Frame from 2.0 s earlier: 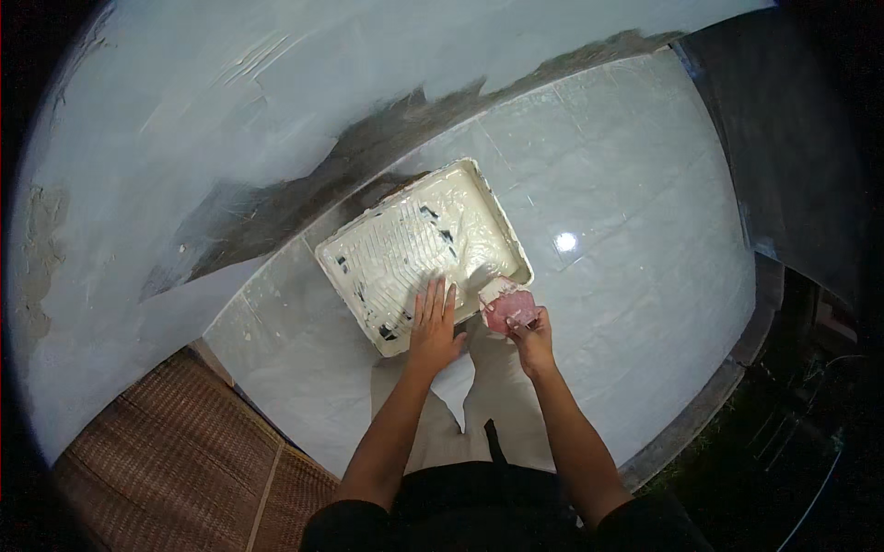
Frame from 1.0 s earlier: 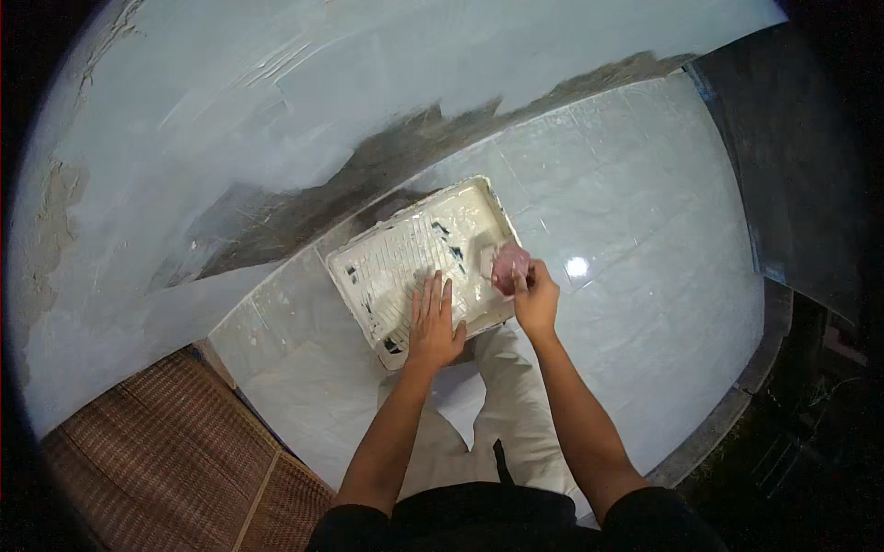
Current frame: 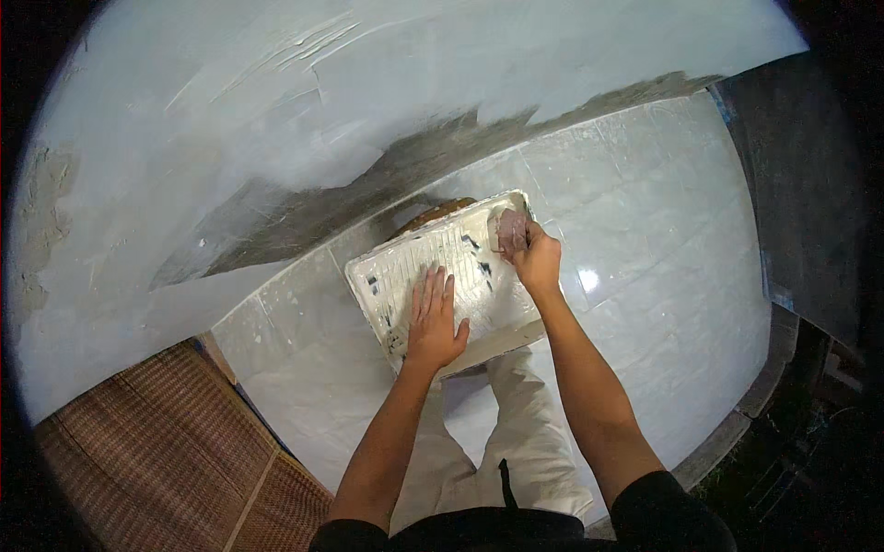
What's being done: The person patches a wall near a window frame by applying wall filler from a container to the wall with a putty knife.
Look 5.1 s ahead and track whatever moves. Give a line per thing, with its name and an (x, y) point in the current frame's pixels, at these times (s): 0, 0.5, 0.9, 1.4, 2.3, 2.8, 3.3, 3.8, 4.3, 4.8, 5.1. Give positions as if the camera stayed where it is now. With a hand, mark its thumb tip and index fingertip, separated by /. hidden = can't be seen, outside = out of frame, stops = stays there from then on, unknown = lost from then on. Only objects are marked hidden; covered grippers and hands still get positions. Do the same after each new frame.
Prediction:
pink plastic putty scraper: (510, 232) (505, 257) (507, 282) (559, 129) outside outside outside hidden hidden hidden outside
left hand: (465, 321)/(448, 276) (462, 323)/(443, 279) (455, 318)/(434, 274) (413, 187)/(372, 109) (331, 11)/outside (313, 34)/outside unknown
right hand: (517, 239)/(522, 231) (518, 256)/(519, 250) (525, 283)/(519, 276) (571, 180)/(557, 130) outside (475, 1)/(490, 5) unknown

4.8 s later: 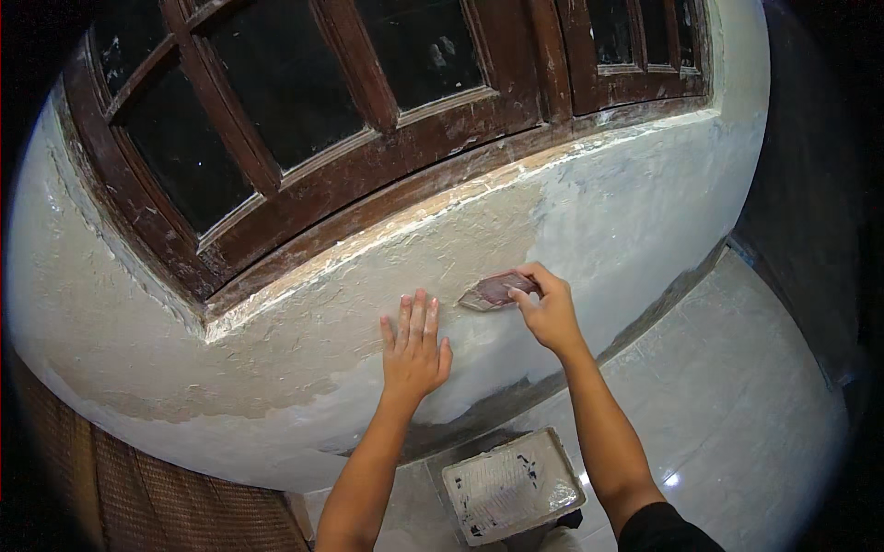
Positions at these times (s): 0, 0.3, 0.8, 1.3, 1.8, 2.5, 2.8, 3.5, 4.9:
pink plastic putty scraper: (496, 291) (503, 290) (529, 268) (511, 285) (521, 264) (527, 281) (541, 276) (535, 291) (554, 383)
right hand: (522, 286)/(523, 269) (520, 287)/(523, 270) (533, 278)/(536, 260) (527, 283)/(524, 265) (532, 271)/(530, 253) (533, 286)/(539, 270) (541, 284)/(547, 266) (535, 297)/(542, 276) (564, 393)/(561, 365)

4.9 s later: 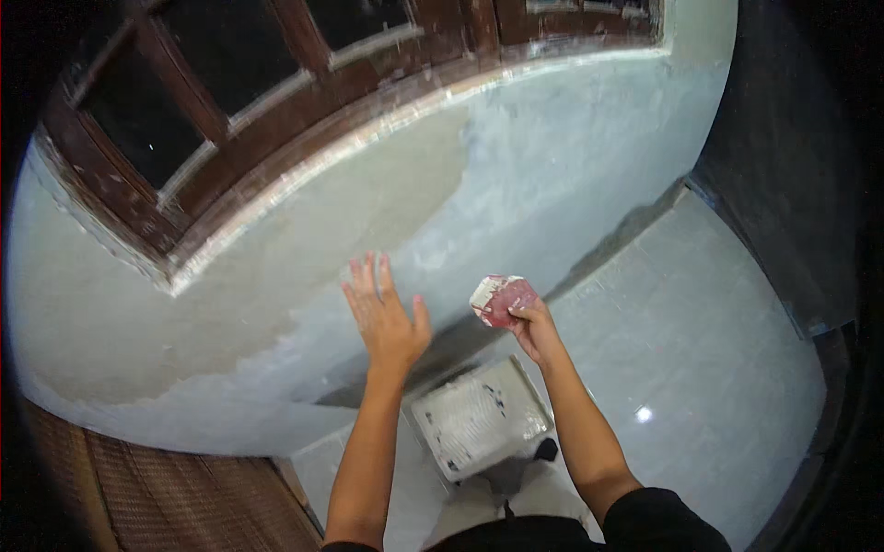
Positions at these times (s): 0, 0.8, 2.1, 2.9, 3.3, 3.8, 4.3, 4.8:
pink plastic putty scraper: (503, 301) (537, 413) (514, 376) (516, 381) (509, 396) (520, 403) (482, 374) (404, 354)
left hand: (412, 297)/(378, 257) (495, 439)/(484, 412) unknown
right hand: (513, 310)/(509, 283) (540, 411)/(546, 410) (516, 377)/(522, 371) (519, 380)/(521, 375) (516, 394)/(518, 390) (530, 405)/(525, 392) (492, 381)/(489, 360) (411, 376)/(409, 352)

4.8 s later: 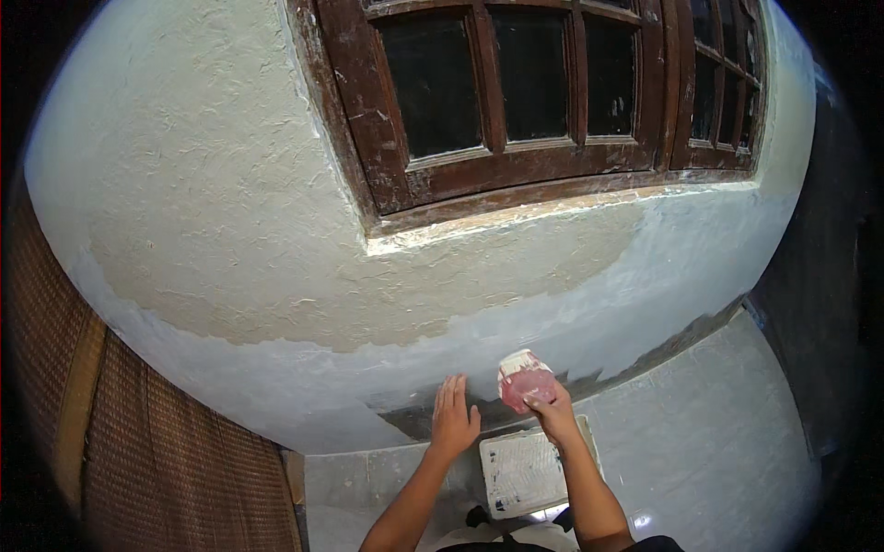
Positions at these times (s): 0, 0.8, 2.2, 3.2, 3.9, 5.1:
pink plastic putty scraper: (525, 382) (472, 352) (483, 365) (476, 323) (468, 328) (498, 322)
left hand: (473, 412)/(460, 381) (431, 389)/(424, 358) (444, 395)/(437, 365) (444, 396)/(437, 364) stops
right hand: (527, 401)/(528, 382) (465, 379)/(469, 372) (495, 371)/(492, 362) (493, 328)/(483, 316) (491, 327)/(479, 315) (507, 324)/(509, 315)

